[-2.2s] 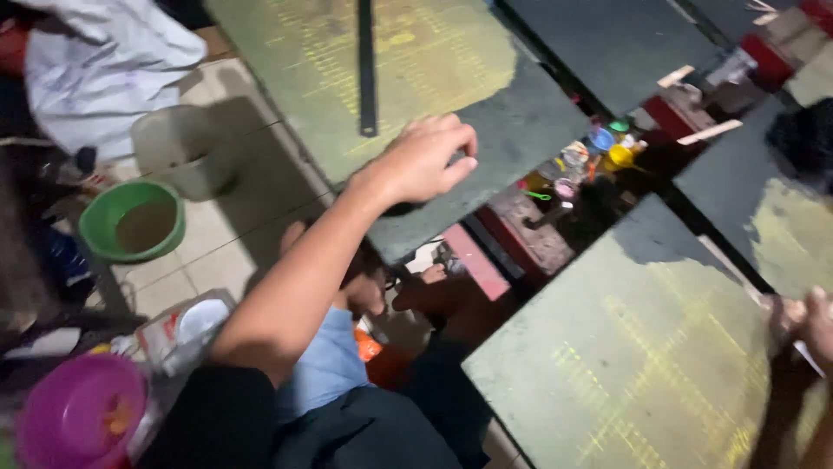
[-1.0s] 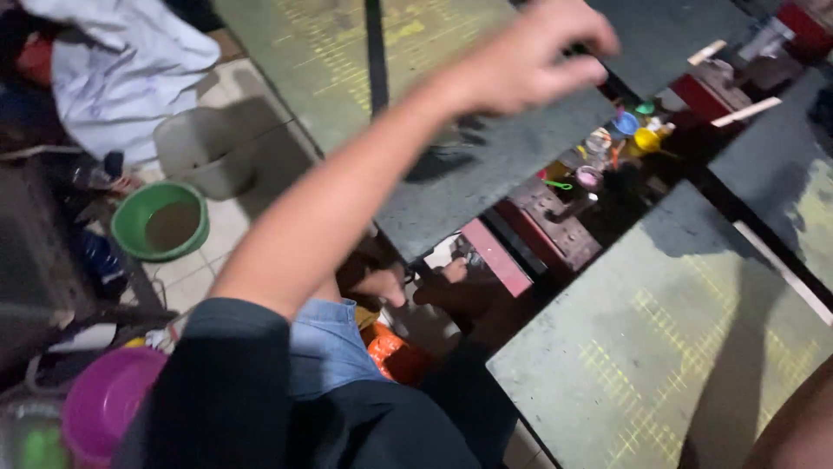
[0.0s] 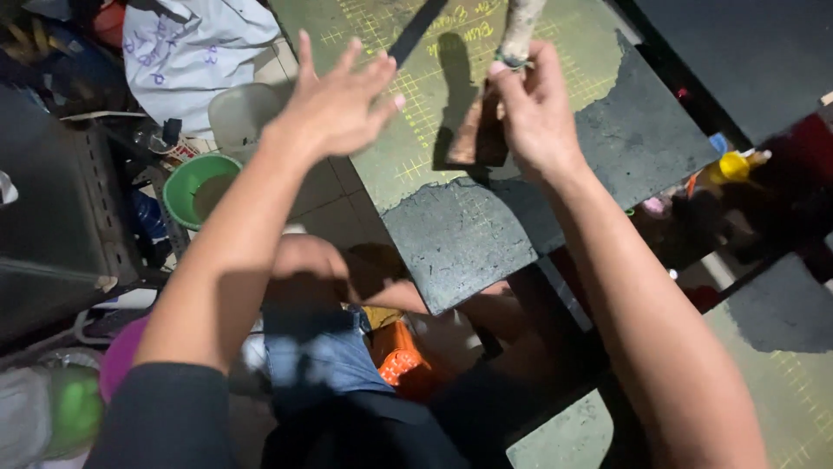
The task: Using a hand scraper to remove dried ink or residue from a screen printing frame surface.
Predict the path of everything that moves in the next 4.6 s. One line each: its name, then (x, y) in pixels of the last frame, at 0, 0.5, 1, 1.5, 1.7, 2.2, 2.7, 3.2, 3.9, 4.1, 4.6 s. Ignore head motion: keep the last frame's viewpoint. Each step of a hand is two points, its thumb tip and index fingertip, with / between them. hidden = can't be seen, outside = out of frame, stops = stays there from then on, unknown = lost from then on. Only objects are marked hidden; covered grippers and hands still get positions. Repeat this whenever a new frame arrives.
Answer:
hand scraper with rusty blade and paint-stained handle: (505, 73) (488, 78) (494, 82) (492, 75) (489, 80) (502, 63) (502, 79) (493, 81) (555, 47) (549, 23) (410, 71)
left hand: (411, 103)/(403, 63) (466, 133)/(458, 127) (478, 140)/(456, 141) (469, 143)/(453, 148) (470, 147)/(448, 150) (484, 136)/(477, 142) (482, 147)/(458, 150) (477, 153)/(453, 156) (463, 208)/(475, 174) (451, 189)/(463, 169) (422, 147)/(388, 161)
right hand: (496, 65)/(502, 58) (467, 81)/(483, 72) (473, 82)/(504, 121) (470, 90)/(493, 133) (470, 97)/(493, 135) (464, 70)/(502, 85) (475, 74)/(500, 94) (467, 85)/(496, 103) (520, 32)/(532, 54) (538, 8)/(523, 13) (378, 55)/(397, 66)

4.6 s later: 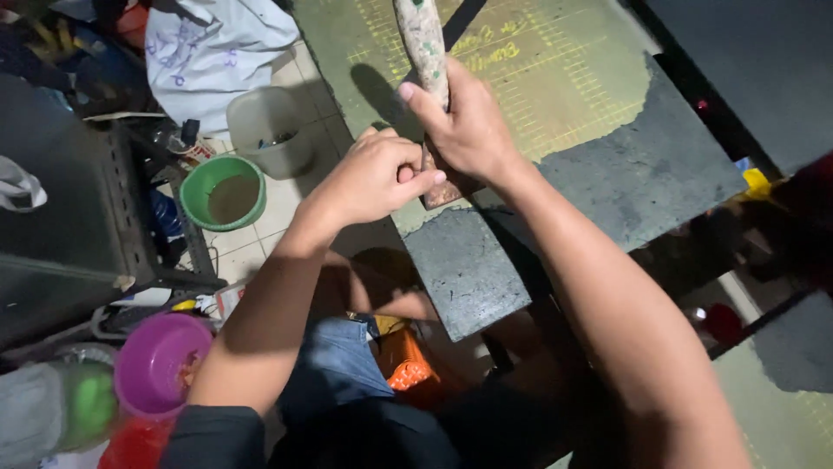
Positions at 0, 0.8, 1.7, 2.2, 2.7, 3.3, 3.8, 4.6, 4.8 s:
hand scraper with rusty blade and paint-stained handle: (436, 99) (432, 92) (440, 103) (446, 108) (419, 93) (414, 118) (413, 103) (389, 131) (382, 134)
left hand: (445, 173)/(409, 186) (437, 176)/(416, 195) (449, 172)/(408, 192) (448, 180)/(406, 196) (427, 169)/(382, 187) (422, 188)/(380, 207) (430, 177)/(393, 204) (398, 200)/(363, 218) (395, 202)/(360, 224)
right hand: (406, 84)/(423, 93) (410, 91)/(425, 95) (416, 93)/(436, 105) (424, 104)/(436, 111) (398, 89)/(419, 100) (390, 119)/(415, 129) (392, 113)/(406, 119) (361, 136)/(392, 144) (358, 141)/(388, 148)

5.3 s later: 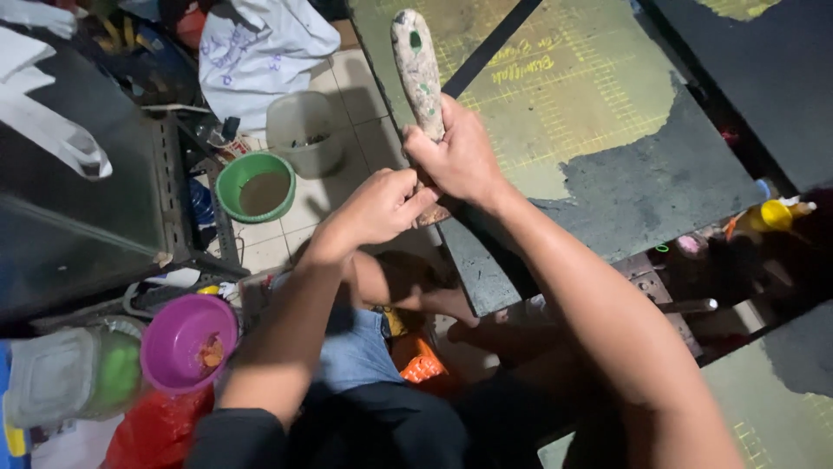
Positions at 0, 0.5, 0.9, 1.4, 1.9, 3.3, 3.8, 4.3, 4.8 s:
hand scraper with rusty blade and paint-stained handle: (431, 125) (503, 103) (502, 110) (502, 114) (491, 93) (497, 93) (519, 103) (520, 115) (541, 92)
left hand: (432, 190)/(412, 210) (499, 173)/(459, 182) (498, 175)/(456, 186) (495, 181)/(454, 189) (483, 164)/(454, 186) (508, 164)/(468, 197) (510, 172)/(469, 186) (508, 181)/(469, 197) (502, 154)/(488, 170)
right hand: (410, 133)/(426, 132) (480, 101)/(510, 112) (482, 107)/(505, 118) (482, 112)/(508, 123) (466, 91)/(490, 105) (474, 105)/(489, 112) (497, 103)/(524, 114) (496, 114)/(525, 126) (524, 91)/(524, 103)

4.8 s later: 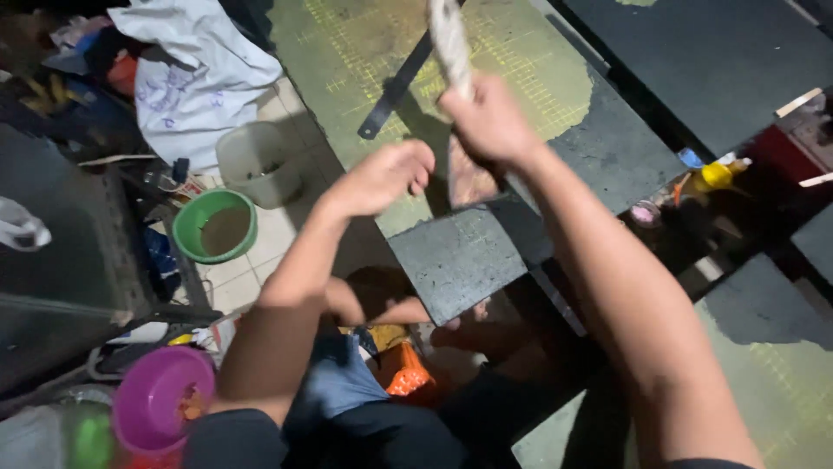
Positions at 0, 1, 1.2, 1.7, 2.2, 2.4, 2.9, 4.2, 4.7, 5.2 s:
hand scraper with rusty blade and paint-stained handle: (462, 94) (469, 101) (466, 104) (461, 106) (451, 106) (448, 109) (438, 114) (437, 105) (424, 120) (413, 120)
left hand: (434, 159)/(426, 176) (456, 184)/(443, 190) (457, 186)/(442, 193) (457, 185)/(435, 196) (446, 186)/(424, 194) (441, 188)/(419, 195) (437, 175)/(435, 167) (433, 170)/(407, 186) (420, 188)/(394, 200) (409, 185)/(386, 195)
right hand: (446, 95)/(448, 106) (449, 95)/(469, 113) (443, 107)/(460, 115) (442, 107)/(463, 119) (433, 108)/(452, 120) (430, 113)/(454, 120) (422, 120)/(438, 126) (414, 108)/(428, 118) (404, 129)/(419, 133) (397, 121)/(416, 132)

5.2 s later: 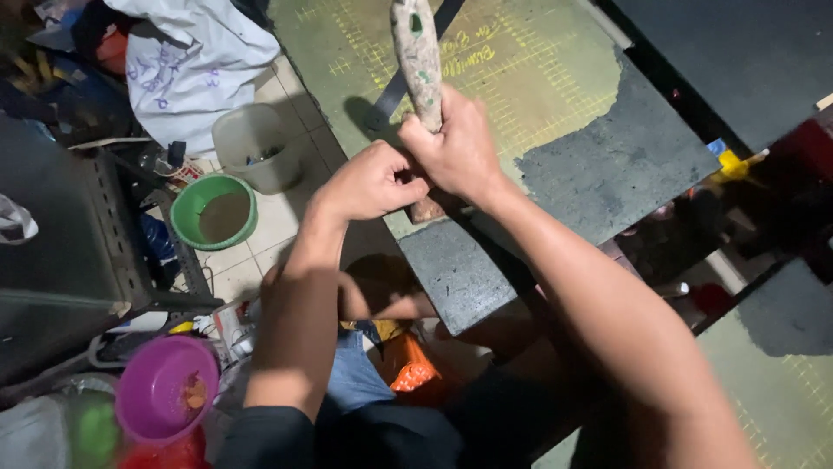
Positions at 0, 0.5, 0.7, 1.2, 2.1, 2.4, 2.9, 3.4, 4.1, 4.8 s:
hand scraper with rusty blade and paint-stained handle: (428, 115) (416, 128) (415, 125) (373, 127) (361, 138) (350, 145) (359, 143) (370, 124) (384, 140) (522, 76)
left hand: (421, 184)/(397, 195) (413, 191)/(418, 182) (416, 200)/(424, 178) (386, 196)/(356, 215) (373, 216)/(354, 230) (365, 218)/(347, 234) (374, 215)/(356, 231) (387, 198)/(354, 218) (395, 213)/(357, 227) (436, 256)/(433, 191)
right hand: (411, 116)/(431, 128) (391, 125)/(410, 137) (391, 136)/(394, 135) (354, 133)/(370, 134) (340, 157)/(360, 154) (333, 157)/(352, 156) (342, 157)/(361, 155) (354, 136)/(382, 139) (364, 152)/(392, 159) (490, 73)/(534, 84)

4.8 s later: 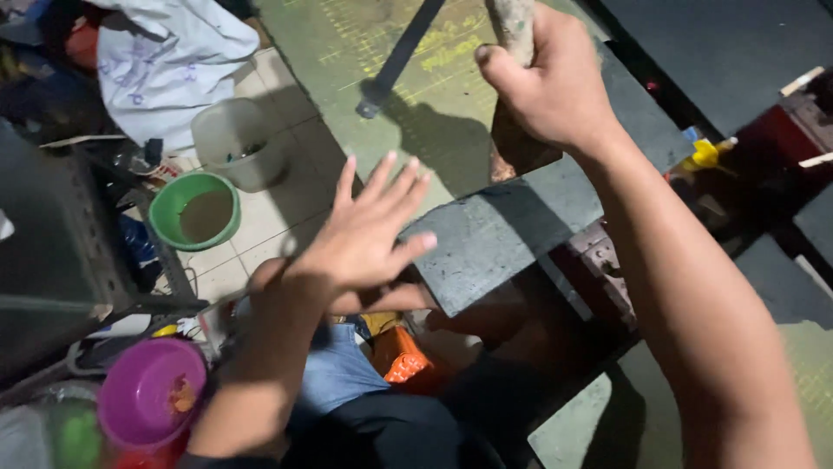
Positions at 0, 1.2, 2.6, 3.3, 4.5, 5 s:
hand scraper with rusty blade and paint-stained handle: (517, 55) (555, 43) (544, 42) (569, 81) (584, 105) (577, 111)
left hand: (436, 234)/(430, 172) (545, 249)/(512, 180) (523, 108)/(511, 124) (532, 144)/(517, 146) (537, 156)/(522, 157) (531, 162)/(515, 162)
right hand: (486, 53)/(529, 62) (527, 29)/(532, 22) (544, 104)/(539, 99) (568, 142)/(572, 146) (564, 161)/(574, 166) (564, 164)/(575, 169)

